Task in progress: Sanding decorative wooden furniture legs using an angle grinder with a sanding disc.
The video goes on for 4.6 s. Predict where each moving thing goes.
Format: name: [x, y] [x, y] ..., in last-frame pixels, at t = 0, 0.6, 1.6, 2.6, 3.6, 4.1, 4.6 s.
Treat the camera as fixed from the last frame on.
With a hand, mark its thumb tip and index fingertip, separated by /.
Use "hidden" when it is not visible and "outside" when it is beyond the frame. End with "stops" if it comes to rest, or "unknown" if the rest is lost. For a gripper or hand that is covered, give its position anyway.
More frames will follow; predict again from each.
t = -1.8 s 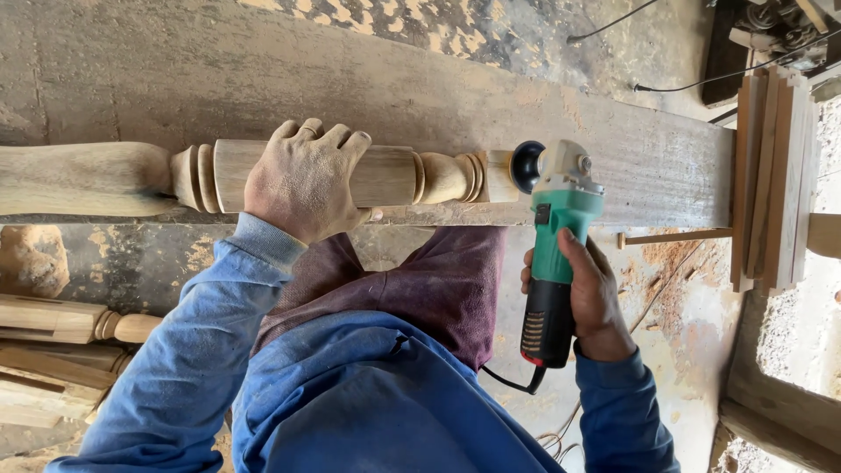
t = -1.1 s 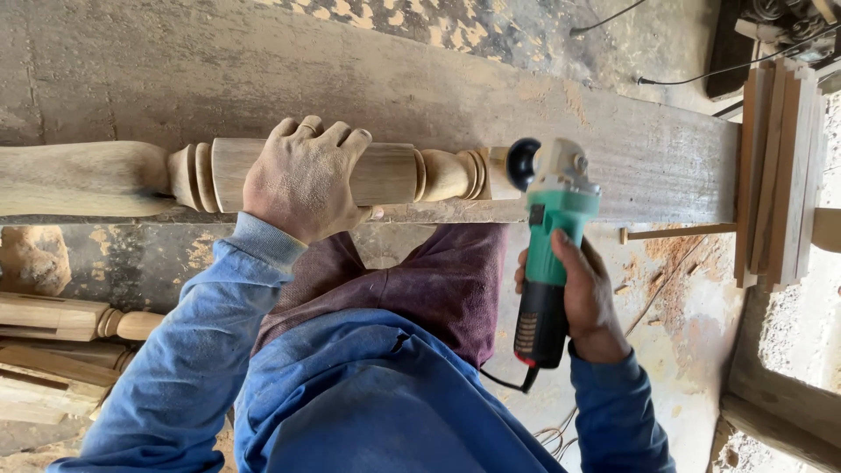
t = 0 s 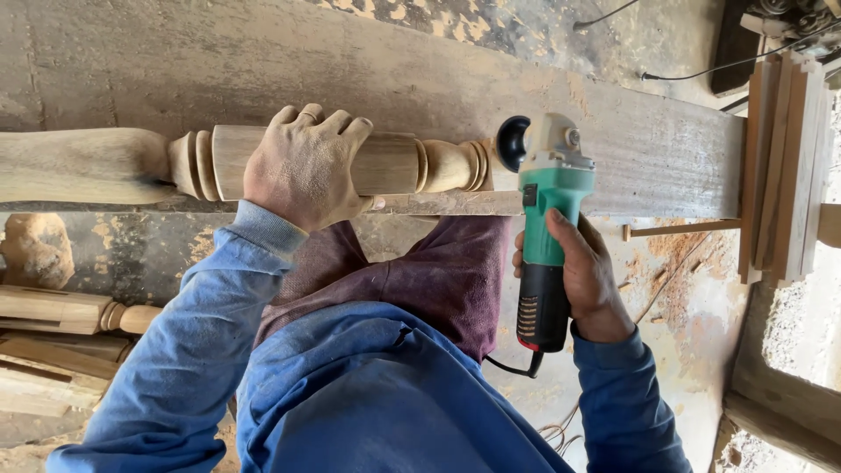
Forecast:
green and black angle grinder: [549, 230] [571, 296] [560, 268] [555, 258] [565, 249] [564, 283] [557, 282]
turned wooden furniture leg: [256, 164] [256, 165] [264, 137] stops
left hand: [380, 205]/[360, 126] [382, 207]/[356, 122] [393, 137]/[340, 135] [392, 135]/[342, 126] stops
right hand: [558, 214]/[535, 211] [581, 287]/[558, 275] [572, 255]/[546, 247] [565, 243]/[538, 237] [576, 234]/[550, 230] [571, 271]/[546, 261] [567, 269]/[541, 259]

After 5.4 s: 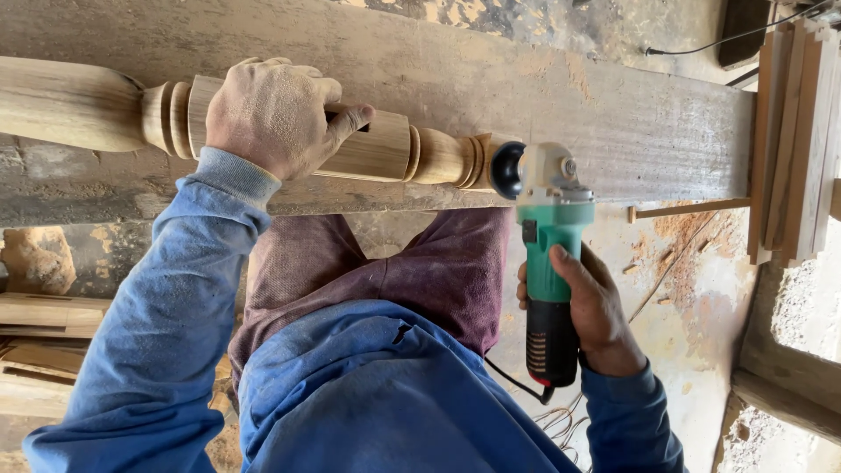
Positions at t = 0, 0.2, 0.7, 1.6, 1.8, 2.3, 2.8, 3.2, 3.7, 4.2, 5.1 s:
green and black angle grinder: [552, 261] [560, 269] [564, 237] [550, 283] [583, 306] [555, 258] [541, 228] [548, 201] [548, 234] [545, 250] [542, 223]
turned wooden furniture leg: [239, 125] [239, 125] [238, 121] [244, 121] [236, 171] [243, 150] [239, 154] [239, 160] [240, 159] [238, 150] [236, 151]
left hand: [373, 119]/[321, 117] [373, 119]/[320, 114] [372, 116]/[319, 112] [355, 185]/[367, 94] [363, 180]/[358, 122] [391, 200]/[350, 99] [379, 188]/[348, 107] [378, 192]/[347, 113] [375, 193]/[348, 109] [379, 187]/[351, 104] [373, 193]/[347, 106]
right hand: [560, 248]/[534, 239] [568, 257]/[542, 249] [577, 223]/[548, 217] [558, 270]/[530, 258] [595, 300]/[565, 279] [569, 240]/[538, 232] [550, 210]/[522, 208] [561, 178]/[528, 180] [559, 213]/[530, 213] [556, 234]/[529, 231] [551, 204]/[523, 200]

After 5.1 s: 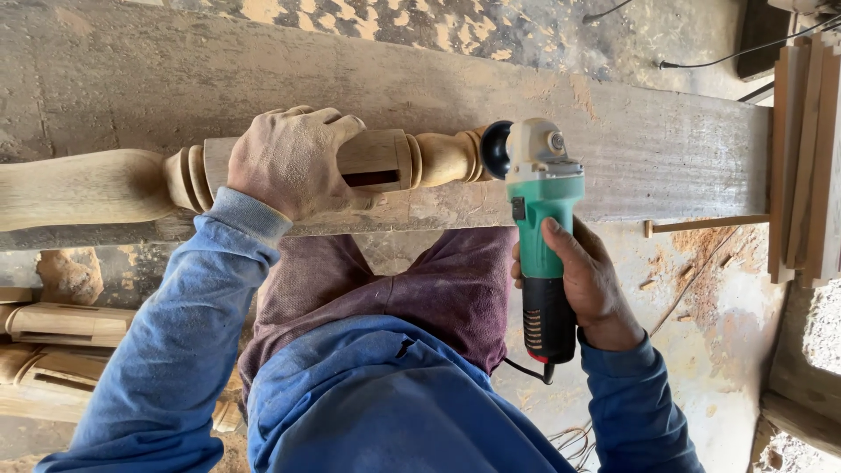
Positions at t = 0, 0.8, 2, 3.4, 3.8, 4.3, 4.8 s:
green and black angle grinder: [544, 240] [563, 274] [562, 261] [535, 277] [535, 246] [544, 252] [551, 287]
turned wooden furniture leg: [247, 172] [248, 172] [246, 167] [235, 155] [237, 157] [236, 157] [231, 155]
left hand: [378, 211]/[353, 128] [383, 202]/[353, 130] [379, 203]/[351, 129] [379, 142]/[329, 144] [379, 139]/[336, 143] [380, 143]/[336, 145] [514, 288]/[496, 266]
right hand: [552, 222]/[525, 217] [576, 254]/[546, 251] [573, 242]/[545, 238] [544, 260]/[517, 256] [544, 227]/[516, 227] [556, 233]/[528, 230] [569, 272]/[539, 263]

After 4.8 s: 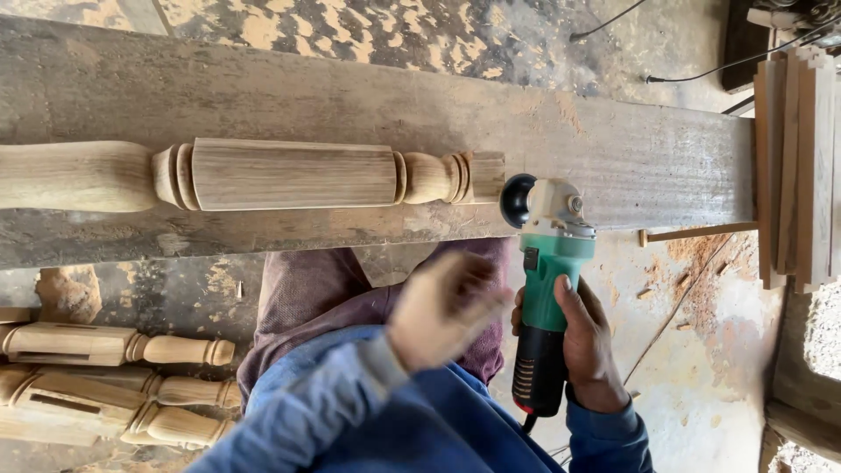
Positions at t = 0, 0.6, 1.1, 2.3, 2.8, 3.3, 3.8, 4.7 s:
green and black angle grinder: [548, 294] [541, 284] [536, 264] [539, 256] [529, 288] [523, 295] [525, 297] [525, 275]
left hand: [509, 297]/[492, 275] [552, 251]/[552, 273] [555, 235]/[546, 240] [564, 226]/[555, 230] [555, 266]/[547, 260] [549, 273]/[543, 267] [552, 281]/[547, 269] [550, 249]/[542, 255]
right hand: [565, 280]/[536, 271] [563, 271]/[543, 252] [550, 288]/[547, 251] [555, 275]/[548, 238] [545, 308]/[545, 269] [538, 314]/[537, 275] [539, 319]/[540, 279] [541, 292]/[541, 250]

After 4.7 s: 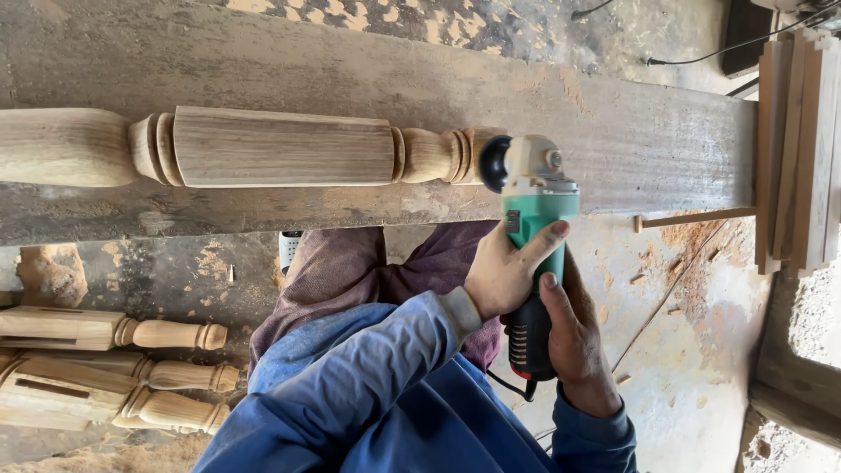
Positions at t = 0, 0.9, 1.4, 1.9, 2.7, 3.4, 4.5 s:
green and black angle grinder: [536, 256] [538, 236] [539, 209] [548, 229] [539, 260] [535, 248] [540, 255]
left hand: [565, 228]/[553, 236] [565, 205]/[557, 211] [561, 175]/[551, 182] [577, 198]/[565, 206] [567, 234]/[549, 232] [563, 217]/[550, 222] [562, 224]/[549, 221]
right hand: [554, 273]/[552, 231] [557, 254]/[556, 212] [557, 228]/[548, 191] [566, 247]/[561, 210] [553, 276]/[548, 238] [550, 265]/[545, 225] [550, 272]/[552, 230]

